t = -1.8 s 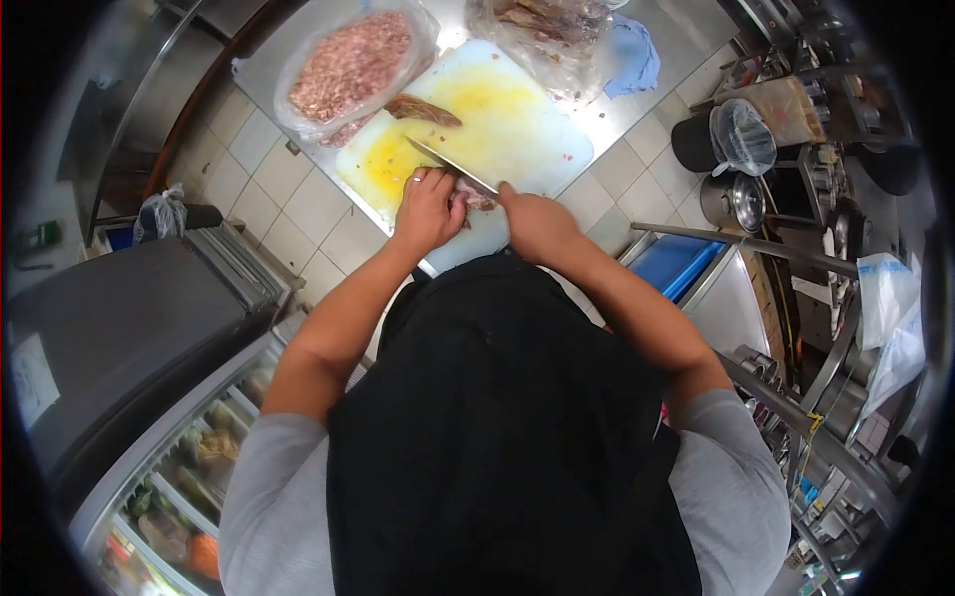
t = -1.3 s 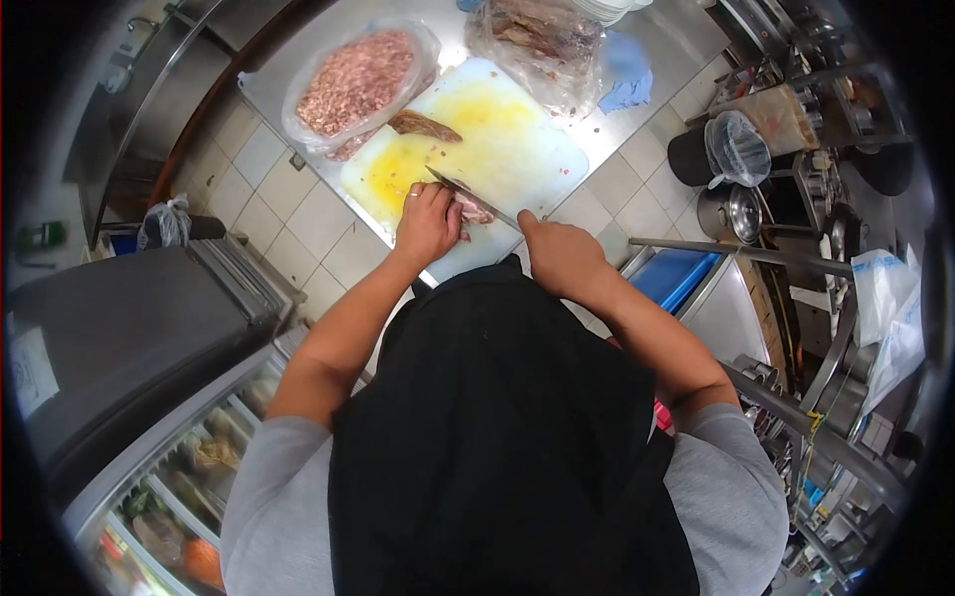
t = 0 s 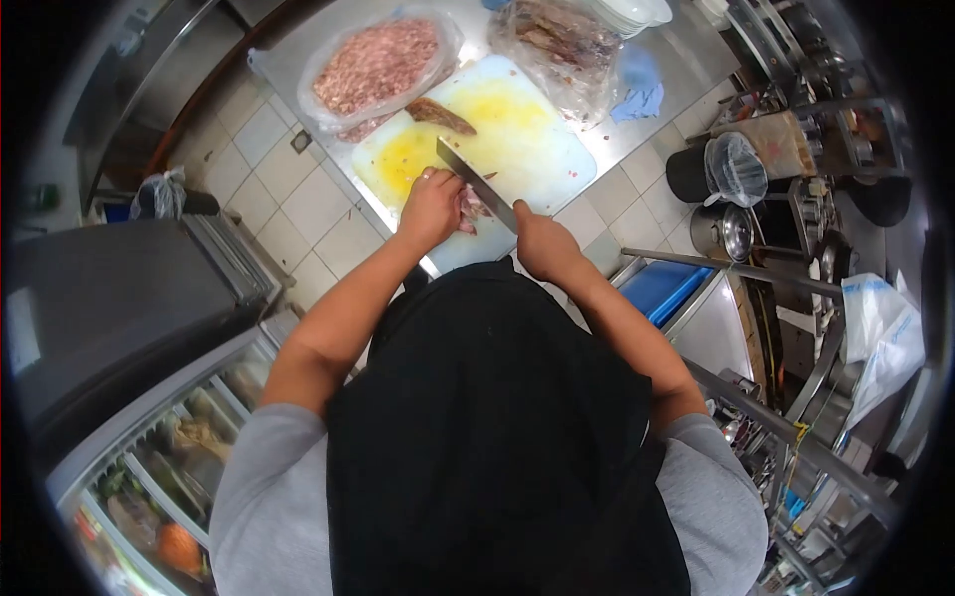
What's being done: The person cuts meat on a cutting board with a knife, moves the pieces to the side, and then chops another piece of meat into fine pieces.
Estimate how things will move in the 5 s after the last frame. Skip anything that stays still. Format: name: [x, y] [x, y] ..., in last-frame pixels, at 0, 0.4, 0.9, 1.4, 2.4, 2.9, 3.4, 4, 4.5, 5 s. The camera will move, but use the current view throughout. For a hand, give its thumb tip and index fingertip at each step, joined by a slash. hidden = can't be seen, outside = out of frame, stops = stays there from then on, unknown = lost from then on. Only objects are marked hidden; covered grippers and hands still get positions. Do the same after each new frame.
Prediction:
steel cleaver knife: [480, 185] [479, 189] [449, 161] [469, 189] [458, 187] [441, 177] [475, 220] [471, 217] [459, 215] [449, 212]
left hand: [460, 194]/[462, 186] [460, 199]/[464, 190] [459, 200]/[463, 192] [446, 204]/[456, 183] [445, 208]/[448, 199] [443, 211]/[451, 201] [442, 218]/[450, 205] [439, 216]/[442, 207] [417, 212]/[427, 202] [415, 211]/[423, 203]
right hand: [526, 235]/[525, 222] [526, 238]/[527, 226] [496, 209]/[493, 193] [518, 246]/[515, 229] [510, 241]/[506, 222] [492, 228]/[489, 212] [525, 270]/[521, 253] [525, 266]/[520, 251] [517, 265]/[512, 251] [508, 266]/[502, 247]

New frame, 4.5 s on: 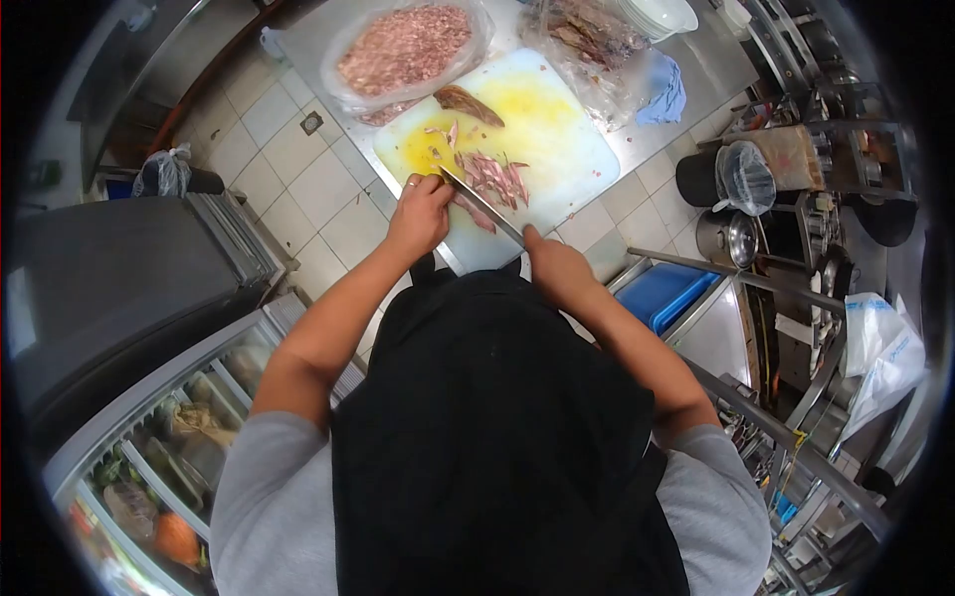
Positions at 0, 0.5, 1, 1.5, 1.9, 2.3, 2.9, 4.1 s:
steel cleaver knife: [485, 207] [475, 203] [472, 205] [473, 205] [479, 215] [464, 179] [501, 243] [597, 208]
left hand: [441, 201]/[451, 191] [439, 200]/[448, 193] [438, 202]/[446, 194] [435, 196]/[441, 192] [442, 199]/[451, 190] [442, 209]/[447, 199] [472, 239]/[477, 232] [498, 171]/[503, 142]
right hand: [541, 261]/[535, 246] [531, 262]/[526, 242] [526, 267]/[521, 247] [522, 266]/[520, 247] [527, 275]/[524, 248] [496, 225]/[500, 204] [554, 292]/[550, 276] [601, 266]/[609, 252]

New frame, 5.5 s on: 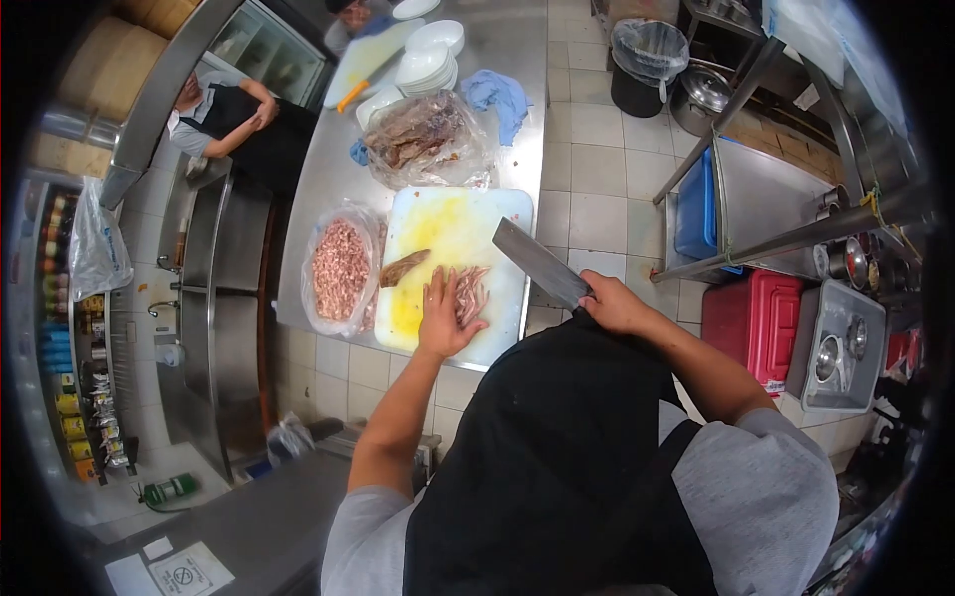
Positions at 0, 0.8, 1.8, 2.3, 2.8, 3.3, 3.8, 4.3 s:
steel cleaver knife: [543, 265] [547, 256] [549, 257] [546, 254] [540, 250] [506, 238] [470, 243] [463, 246]
pink marbled meat: [469, 295] [470, 282] [471, 270] [478, 266] stops
left hand: [487, 322]/[452, 270] [454, 289]/[412, 282] [484, 281]/[449, 264] [499, 272]/[454, 265] [495, 256]/[467, 256] [485, 259]/[472, 254] stops
right hand: [581, 300]/[581, 287] [585, 292]/[586, 280] [589, 286]/[590, 273] [589, 281]/[589, 269] [584, 277]/[584, 265] [563, 255]/[556, 246] [532, 252]/[520, 244] [532, 254]/[517, 246]

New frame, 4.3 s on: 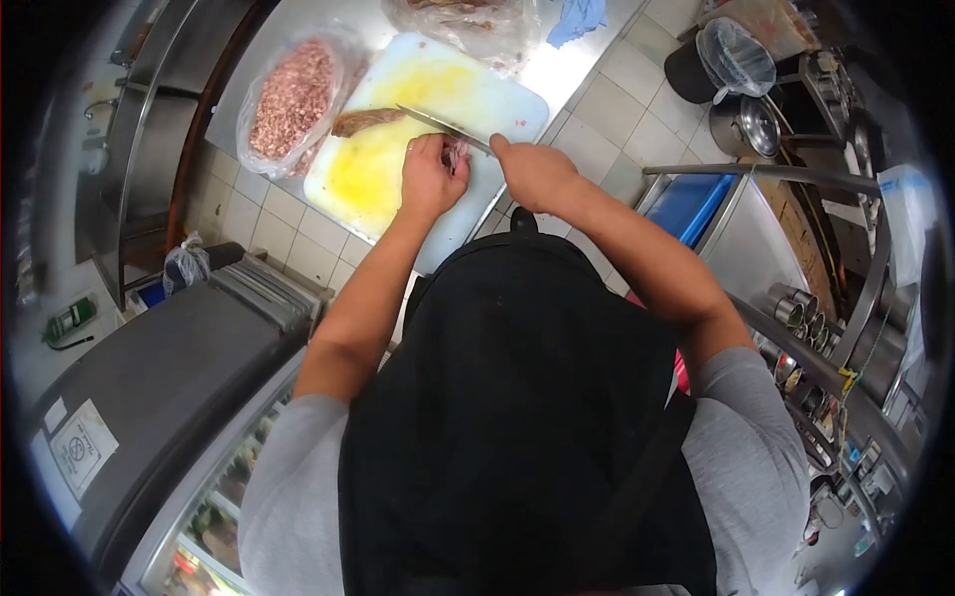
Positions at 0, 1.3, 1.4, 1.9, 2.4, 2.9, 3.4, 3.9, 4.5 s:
steel cleaver knife: [451, 130] [447, 143] [447, 145] [448, 153] [447, 162] [448, 161] [441, 161] [428, 165] [455, 166]
pink marbled meat: [455, 153] [448, 155] [446, 159] [442, 160] [441, 161] [442, 168] [437, 171] [442, 161] [439, 171]
left hand: [461, 154]/[452, 150] [456, 171]/[440, 155] [456, 172]/[439, 153] [444, 178]/[429, 162] [435, 178]/[425, 163] [428, 178]/[422, 170] [423, 181]/[414, 171] [427, 179]/[423, 171] [448, 192]/[423, 178]
right hand: [524, 177]/[511, 158] [514, 182]/[505, 167] [516, 175]/[506, 160] [516, 190]/[507, 170] [522, 200]/[511, 181] [523, 198]/[510, 179] [517, 194]/[502, 176] [505, 195]/[492, 179] [536, 194]/[522, 179]

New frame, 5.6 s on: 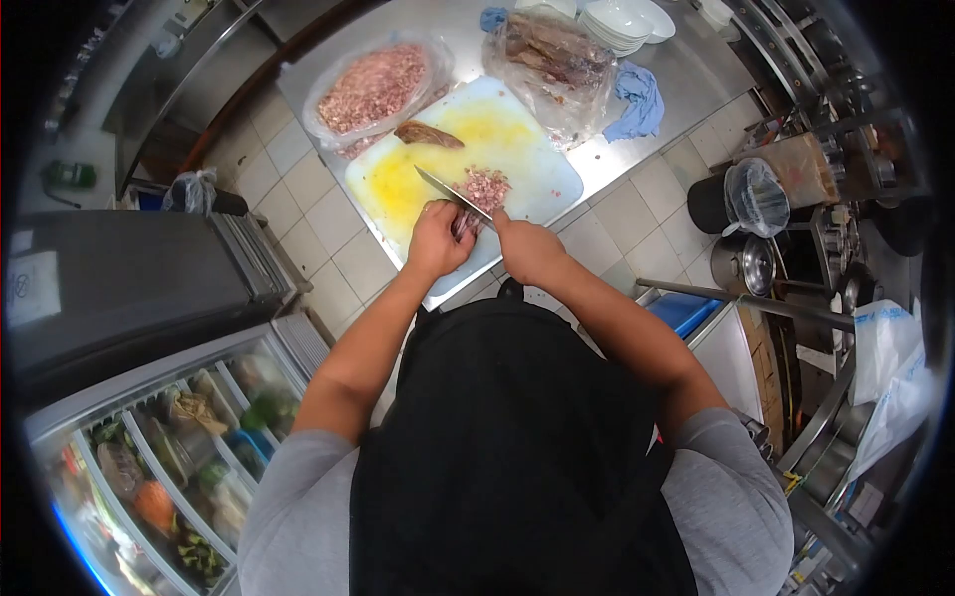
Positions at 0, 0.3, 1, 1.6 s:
steel cleaver knife: [458, 198] [481, 219] [467, 216] [448, 207]
right hand: [514, 244]/[509, 230] [542, 266]/[534, 246] [521, 261]/[514, 246] [504, 248]/[498, 234]

